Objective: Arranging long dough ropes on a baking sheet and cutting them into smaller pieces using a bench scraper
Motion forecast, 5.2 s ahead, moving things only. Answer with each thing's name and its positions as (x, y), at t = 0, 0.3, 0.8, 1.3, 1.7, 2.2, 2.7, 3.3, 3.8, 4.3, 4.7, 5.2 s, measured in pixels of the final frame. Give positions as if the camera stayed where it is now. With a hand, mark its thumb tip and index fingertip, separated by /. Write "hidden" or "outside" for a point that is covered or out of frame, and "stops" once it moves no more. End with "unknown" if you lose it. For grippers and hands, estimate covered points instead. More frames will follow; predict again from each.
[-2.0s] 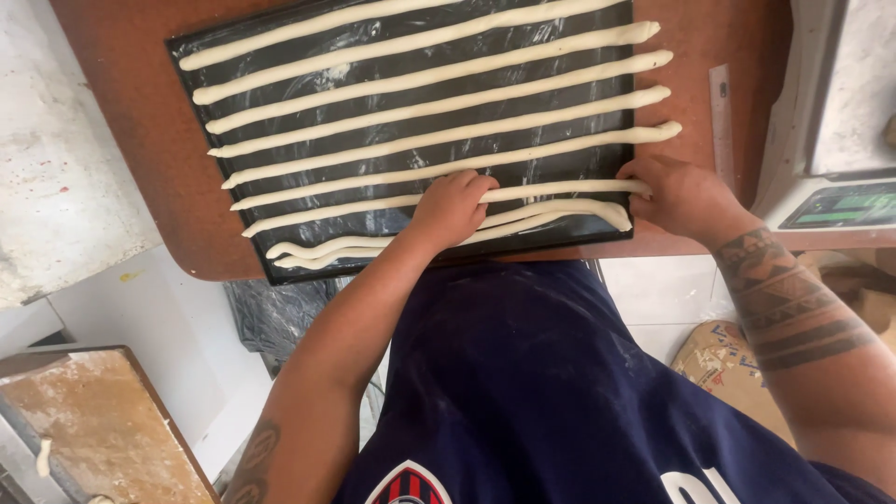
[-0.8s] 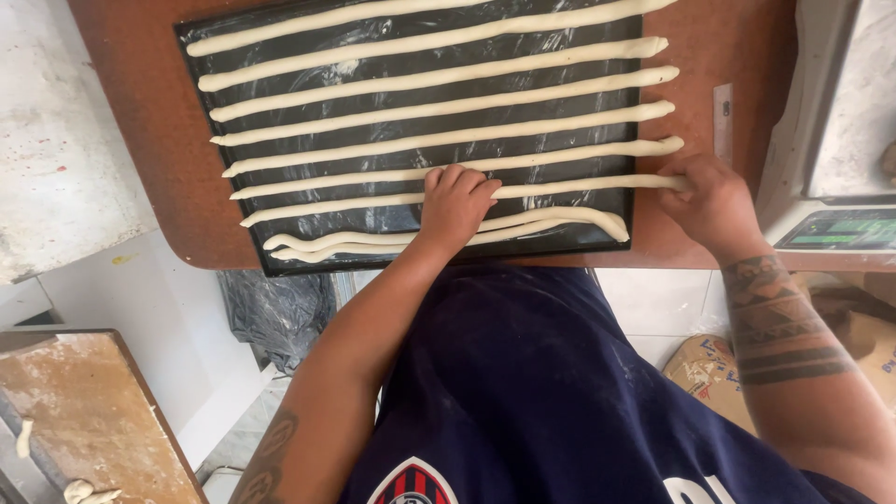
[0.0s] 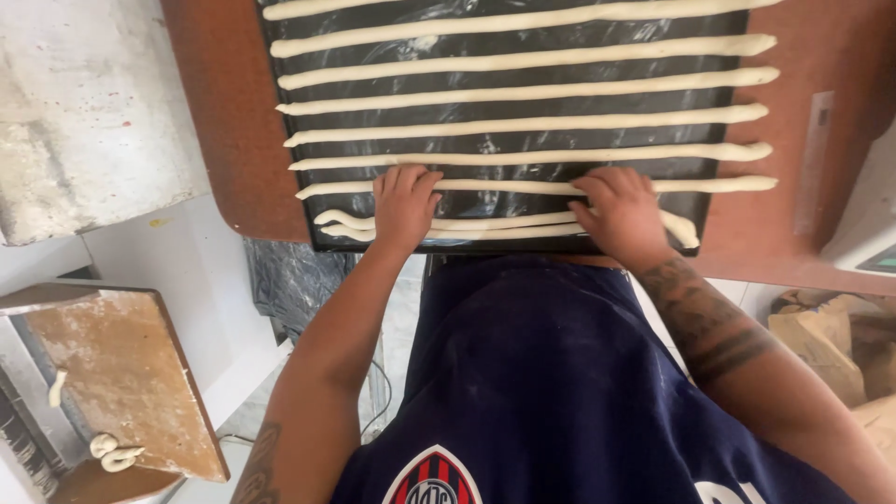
long dough rope: (532, 186) (525, 188) (508, 188) (489, 187) (472, 187) (471, 187) (491, 190) (514, 189) (534, 192) (539, 191) stops
left hand: (438, 195)/(437, 177) (426, 196)/(428, 180) (409, 194)/(407, 181) (371, 192)/(369, 183) (324, 188)/(328, 180) (340, 200)/(335, 184) (377, 201)/(374, 181) (479, 238)/(487, 201) (537, 213)/(530, 157) (561, 238)/(571, 193) (570, 234)/(574, 189) (624, 217)/(637, 165)
right hand: (577, 204)/(576, 184) (508, 197)/(503, 181) (481, 191)/(479, 179) (424, 194)/(418, 182) (365, 188)/(364, 183) (358, 188)/(355, 185) (437, 192)/(432, 182) (520, 191)/(520, 176) (593, 205)/(604, 182) (590, 209)/(597, 187) (607, 197)/(608, 182) (639, 192)/(668, 154)

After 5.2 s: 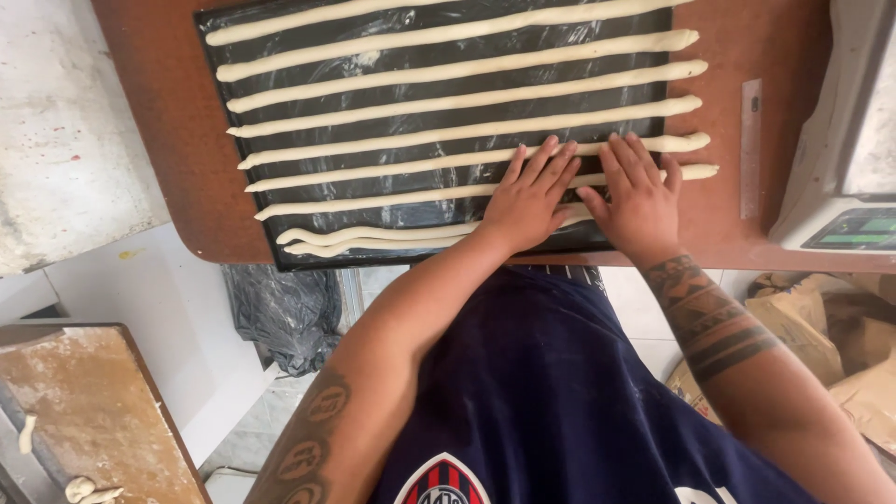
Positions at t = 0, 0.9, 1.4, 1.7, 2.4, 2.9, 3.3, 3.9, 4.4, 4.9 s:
left hand: (571, 211)/(578, 159) (446, 210)/(428, 164) (310, 210)/(304, 191) (329, 210)/(325, 197) (323, 202)/(321, 196) (328, 203)/(330, 195) (369, 206)/(372, 191) (480, 192)/(485, 179) (527, 187)/(527, 175) (576, 240)/(583, 189)
right hand: (581, 186)/(602, 147) (454, 206)/(469, 152) (419, 205)/(417, 177) (384, 206)/(370, 187) (375, 200)/(373, 192) (416, 201)/(411, 186) (445, 197)/(442, 187) (551, 192)/(556, 174) (607, 181)/(610, 167) (575, 226)/(592, 186)

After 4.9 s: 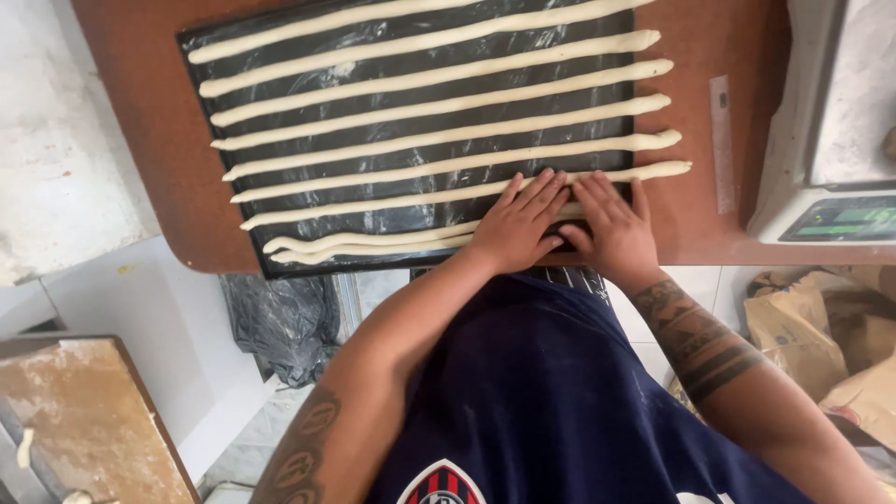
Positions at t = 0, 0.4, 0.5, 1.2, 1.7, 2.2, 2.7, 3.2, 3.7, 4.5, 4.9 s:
long dough rope: (441, 234) (441, 234) (433, 231) (349, 281) (445, 224) (429, 226) (425, 229) (430, 229) (441, 227) (445, 224) (452, 224)
left hand: (563, 240)/(568, 189) (372, 235)/(372, 216) (319, 250)/(316, 232) (312, 261)/(304, 255) (268, 262)/(257, 260) (252, 261)/(250, 243) (257, 250)/(252, 240) (259, 249)/(256, 238) (282, 243)/(288, 233) (367, 239)/(363, 227) (383, 237)/(381, 226)
right hand: (560, 226)/(575, 185) (583, 231)/(590, 205) (588, 236)/(589, 222) (369, 335)/(359, 317) (595, 229)/(611, 223) (328, 257)/(331, 241) (334, 247)/(325, 229) (347, 243)/(343, 229) (359, 244)/(354, 229) (418, 235)/(419, 223) (443, 231)/(444, 220)

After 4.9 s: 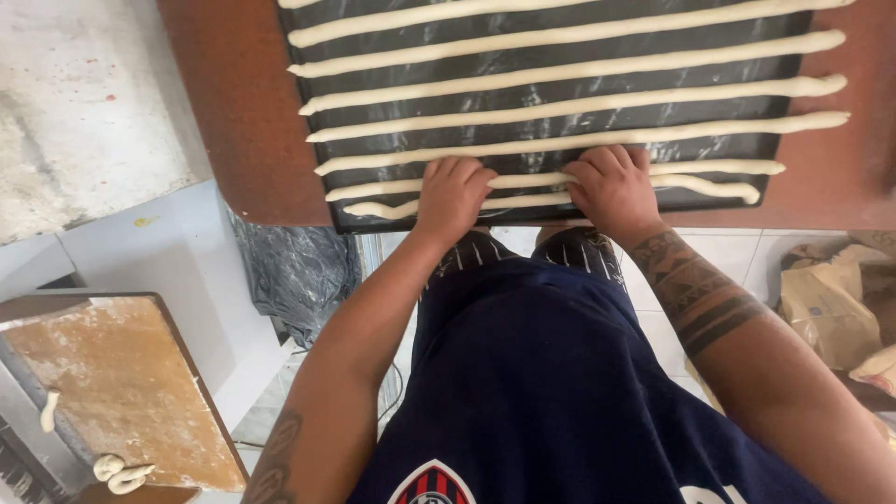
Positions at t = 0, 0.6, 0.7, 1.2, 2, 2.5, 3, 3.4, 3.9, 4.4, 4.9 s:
left hand: (491, 189)/(492, 175) (592, 173)/(606, 163) (597, 183)/(609, 163) (623, 178)/(632, 160) (742, 164)/(744, 154) (673, 217)/(689, 201) (377, 214)/(381, 205) (383, 224)/(380, 217) (349, 229)/(361, 213) (347, 225)/(345, 213) (344, 224)/(334, 215)
right hand: (566, 183)/(571, 170) (734, 178)/(733, 159) (731, 177)/(737, 154) (765, 179)/(776, 158) (770, 165)/(778, 153) (761, 183)/(780, 167) (535, 216)/(531, 205) (454, 220)/(448, 198) (455, 226)/(452, 206) (452, 221)/(453, 209) (451, 215)/(454, 208)

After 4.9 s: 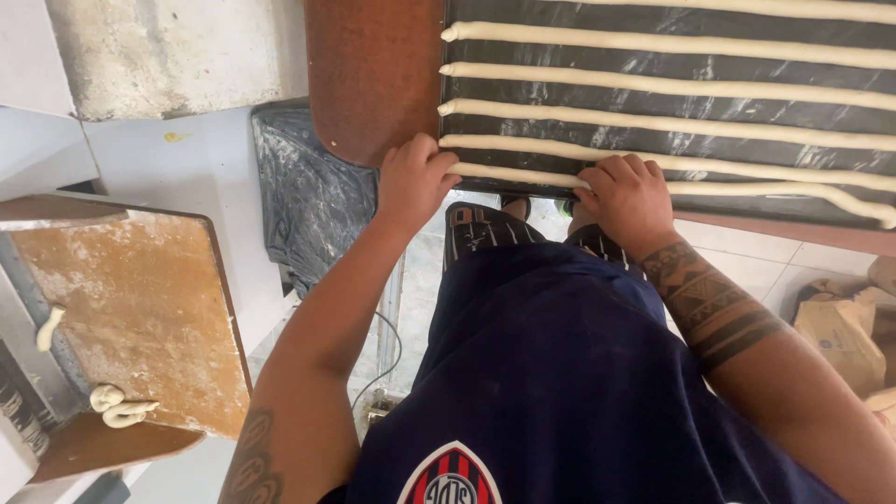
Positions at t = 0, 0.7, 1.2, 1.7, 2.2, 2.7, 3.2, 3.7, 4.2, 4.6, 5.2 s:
long dough rope: (665, 188) (661, 185) (640, 184) (671, 188) (676, 188) (661, 187) (651, 184) (682, 176) (680, 180) (658, 190) (666, 186)
left hand: (454, 176)/(450, 164) (441, 177)/(450, 160) (645, 198)/(664, 182) (682, 196)/(692, 192) (705, 206)/(720, 190) (794, 210)/(803, 202) (804, 208)/(815, 198) (758, 212)/(782, 193) (734, 187)/(748, 167) (620, 223)/(610, 204) (583, 239)/(581, 221)
right hand: (580, 187)/(587, 179) (704, 201)/(717, 188) (836, 214)/(861, 194) outside outside (887, 215)/outside (888, 207)/outside outside outside outside outside

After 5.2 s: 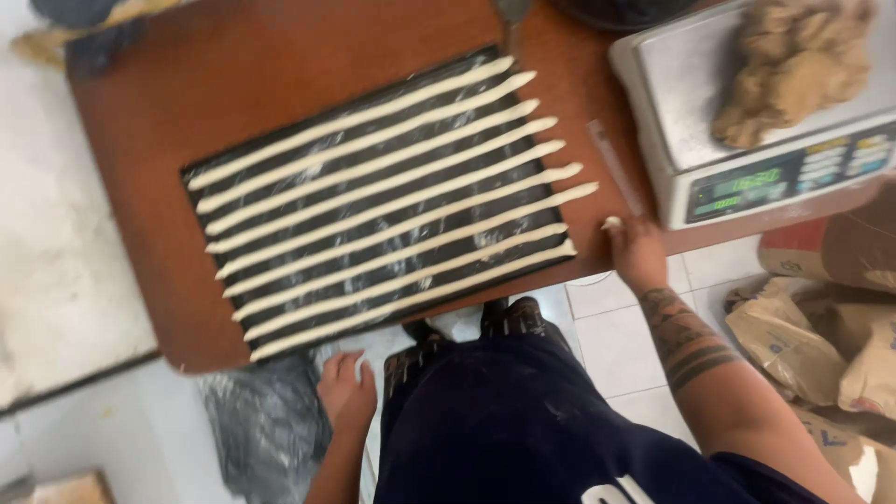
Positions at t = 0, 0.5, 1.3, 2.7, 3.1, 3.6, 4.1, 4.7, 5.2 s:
left hand: (363, 364)/(359, 351) (430, 316)/(430, 305) (402, 343)/(390, 314) (255, 291)/(222, 265) (237, 266)/(201, 243) (230, 231)/(199, 207) (218, 191)/(193, 177) (222, 334)/(178, 340) (338, 389)/(305, 404)
right hand: (614, 228)/(618, 222) (552, 282)/(565, 243) (457, 310)/(448, 297) (459, 349)/(476, 326) (502, 376)/(523, 366) (501, 397)/(520, 388) (494, 403)/(509, 399) (570, 264)/(579, 251) (602, 166)/(612, 151)

